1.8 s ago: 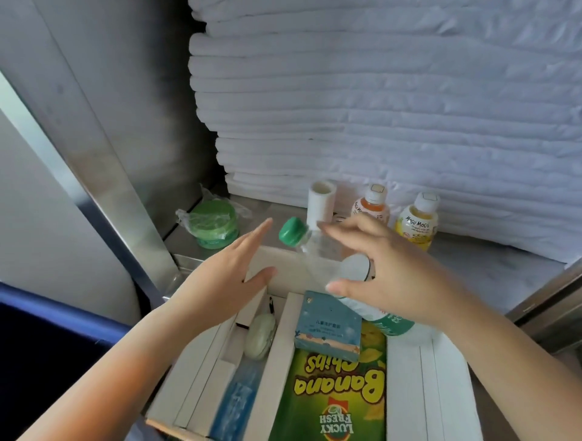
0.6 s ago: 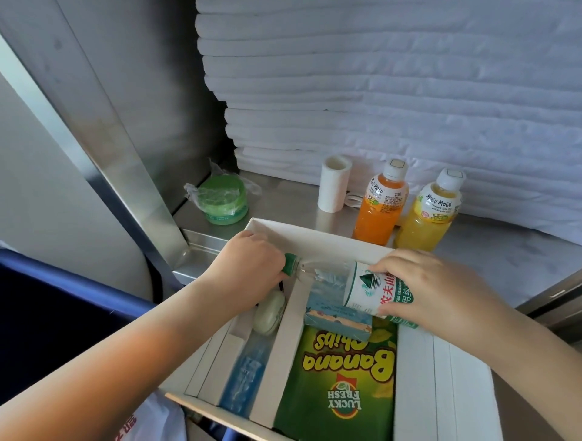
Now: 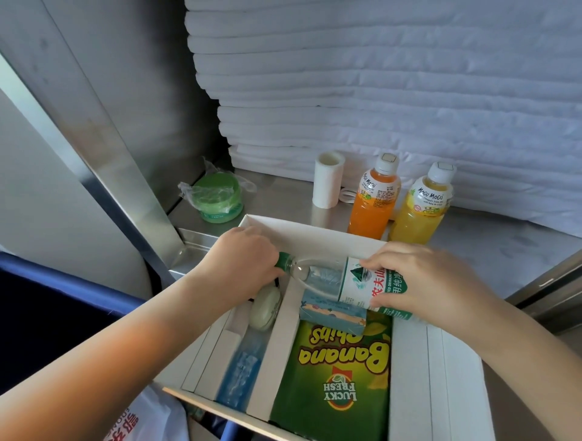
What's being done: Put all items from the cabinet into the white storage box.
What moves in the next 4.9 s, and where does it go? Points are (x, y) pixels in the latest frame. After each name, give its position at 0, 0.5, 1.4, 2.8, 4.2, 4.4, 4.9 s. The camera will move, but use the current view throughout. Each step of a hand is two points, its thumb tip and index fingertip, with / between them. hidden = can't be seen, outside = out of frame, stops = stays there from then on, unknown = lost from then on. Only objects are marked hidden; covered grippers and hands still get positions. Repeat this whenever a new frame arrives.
white paper roll: (327, 180) (330, 181) (312, 167) (248, 288) (259, 278) (259, 278) (253, 290)
left hand: (289, 257)/(270, 258) (322, 179)/(328, 146) (315, 160)/(310, 126) (256, 260)/(276, 248) (267, 300)/(273, 255) (270, 301)/(282, 246) (291, 282)/(299, 215)
right hand: (366, 304)/(354, 264) (365, 304)/(355, 264) (363, 303)/(352, 264) (366, 306)/(353, 265) (366, 301)/(355, 261) (368, 301)/(356, 262) (384, 261)/(372, 237)

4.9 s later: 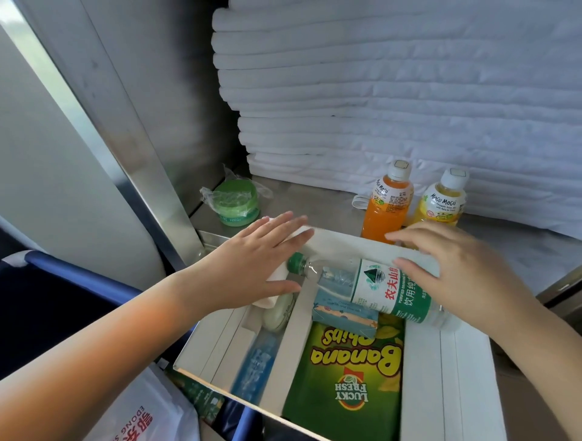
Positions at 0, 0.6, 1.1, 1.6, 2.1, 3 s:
orange Mogu Mogu bottle: (388, 206) (383, 209) (360, 202) (360, 201) (376, 212) (373, 259)
left hand: (305, 281)/(313, 218) (306, 264)/(310, 209) (307, 264)/(311, 209) (305, 261)/(311, 211) (361, 236)/(357, 150) (365, 202)/(357, 193)
right hand: (396, 263)/(384, 240) (391, 208)/(391, 163) (358, 204)/(364, 160) (356, 209)/(362, 153) (394, 222)/(395, 142) (376, 328)/(374, 233)

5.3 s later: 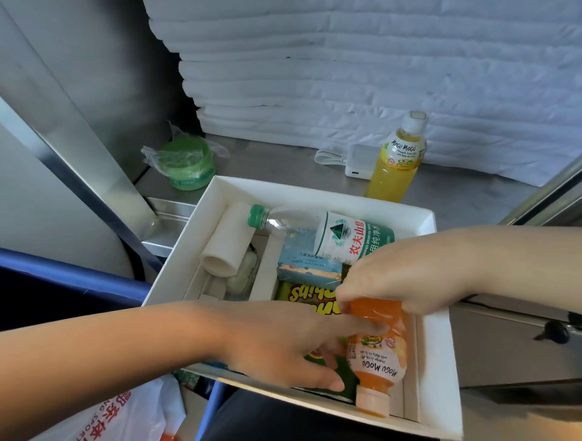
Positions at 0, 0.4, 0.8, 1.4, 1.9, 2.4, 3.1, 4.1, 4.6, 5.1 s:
white power bank with cable loop: (365, 163) (365, 163) (365, 163) (365, 163) (365, 163) (365, 163) (365, 163) (354, 166) (337, 152) (327, 127)

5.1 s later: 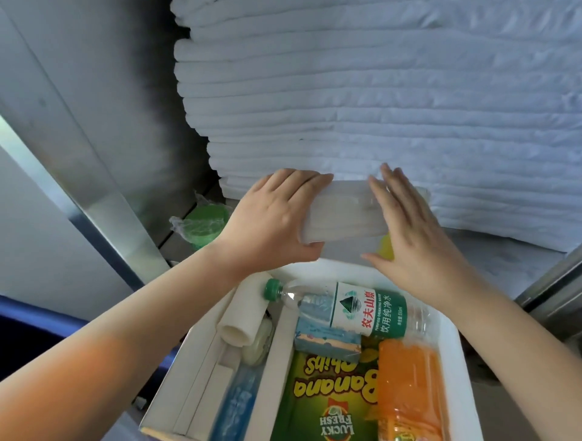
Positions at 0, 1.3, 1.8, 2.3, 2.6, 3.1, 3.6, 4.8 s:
white power bank with cable loop: (338, 211) (347, 373) (351, 396) (331, 405) (311, 402) (327, 379) (301, 392) (319, 417)
left hand: (317, 236)/(321, 174) (292, 331)/(329, 289) (309, 327)/(335, 306) (294, 328)/(306, 305) (303, 379)/(302, 348) (340, 402)/(307, 338) outside/(272, 361) (296, 431)/(342, 361)
right hand: (363, 254)/(370, 180) (352, 326)/(300, 347) (340, 361)/(317, 366) (371, 419)/(309, 388) (338, 405)/(297, 339) (328, 415)/(324, 347) (351, 328)/(333, 291) (369, 354)/(361, 353)

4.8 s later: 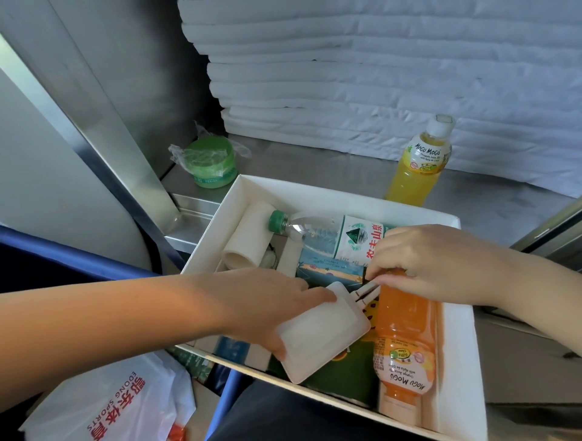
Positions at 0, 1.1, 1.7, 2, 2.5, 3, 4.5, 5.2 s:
yellow Mogu Mogu bottle: (420, 165) (420, 165) (412, 168) (411, 164) (396, 116) (351, 177) (271, 312) (269, 308)
left hand: (297, 347)/(345, 289) (312, 224)/(318, 171) (312, 223)/(317, 170) (312, 223)/(316, 170) (335, 208)/(337, 142) (357, 238)/(333, 135) (269, 329)/(268, 264) (269, 234)/(274, 173)
right hand: (373, 282)/(364, 281) (394, 211)/(386, 201) (414, 173)/(426, 116) (408, 171)/(423, 114) (381, 136)/(439, 20) (337, 185)/(366, 88) (294, 281)/(268, 261) (312, 228)/(295, 189)

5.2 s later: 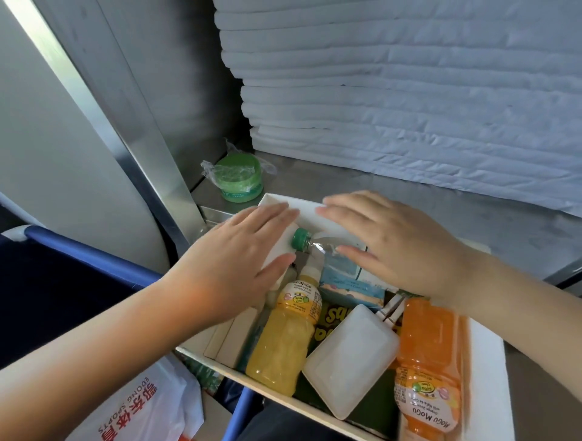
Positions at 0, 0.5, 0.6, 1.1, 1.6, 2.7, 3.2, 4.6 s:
green cream jar in plastic wrap: (239, 176) (239, 176) (239, 176) (248, 175) (246, 178) (367, 188) (378, 222) (373, 317)
left hand: (297, 254)/(303, 195) (323, 232)/(323, 183) (315, 216)/(319, 179) (268, 191)/(256, 147) (264, 188)/(252, 148) (382, 150)/(376, 140) (362, 226)/(372, 193) (393, 302)/(358, 274)
right hand: (337, 249)/(322, 210) (359, 261)/(361, 194) (359, 258)/(358, 194) (362, 255)/(354, 194) (363, 255)/(355, 193) (361, 223)/(373, 156) (393, 259)/(381, 201) (402, 368)/(366, 274)

